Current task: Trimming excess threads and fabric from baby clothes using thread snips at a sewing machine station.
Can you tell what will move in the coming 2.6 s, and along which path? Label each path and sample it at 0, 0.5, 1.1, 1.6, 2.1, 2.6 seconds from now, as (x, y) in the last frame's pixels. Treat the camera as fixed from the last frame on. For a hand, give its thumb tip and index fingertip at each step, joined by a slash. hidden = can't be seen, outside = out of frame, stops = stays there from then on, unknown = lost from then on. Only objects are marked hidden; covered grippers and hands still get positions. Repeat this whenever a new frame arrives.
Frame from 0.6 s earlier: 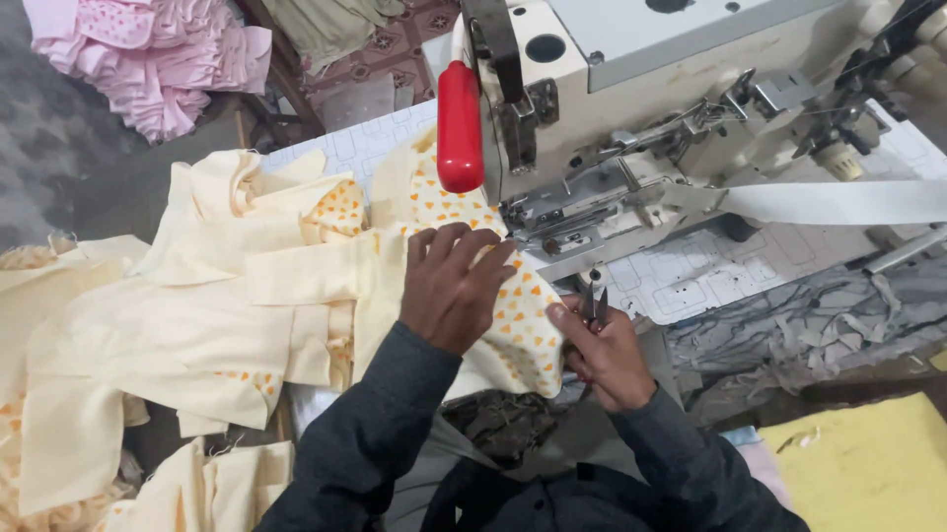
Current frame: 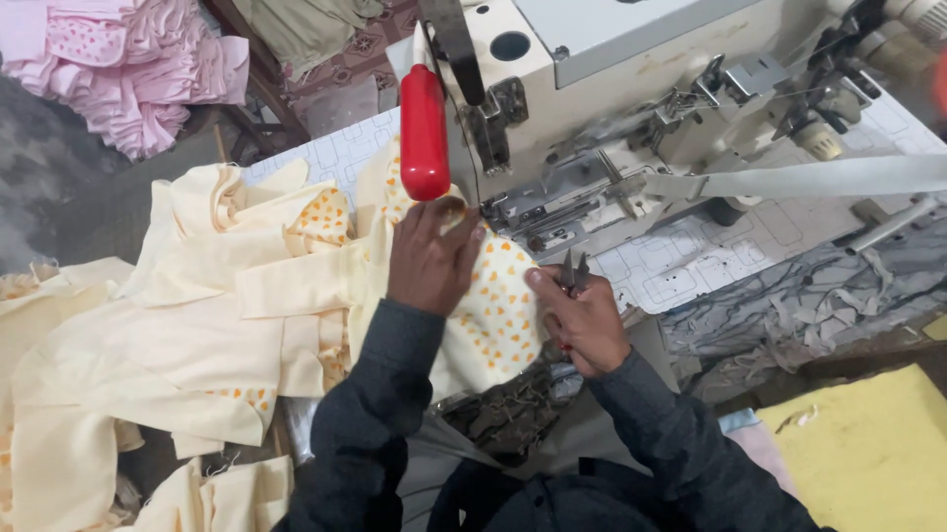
cream baby garment with orange heart print: (476, 296) (459, 278) (460, 261) (463, 272) (435, 274) (438, 320)
red-handled thread snips: (573, 287) (533, 359) (518, 346) (567, 298) (565, 271) (563, 323)
left hand: (481, 229)/(478, 214) (492, 274)/(504, 240) (496, 318)/(514, 246) (454, 277)/(456, 233) (357, 228)/(366, 212) (330, 385)/(317, 363)
right hand: (533, 276)/(529, 276) (490, 330)/(487, 331) (480, 324)/(484, 337) (526, 284)/(536, 280) (518, 264)/(546, 262) (536, 343)/(552, 310)

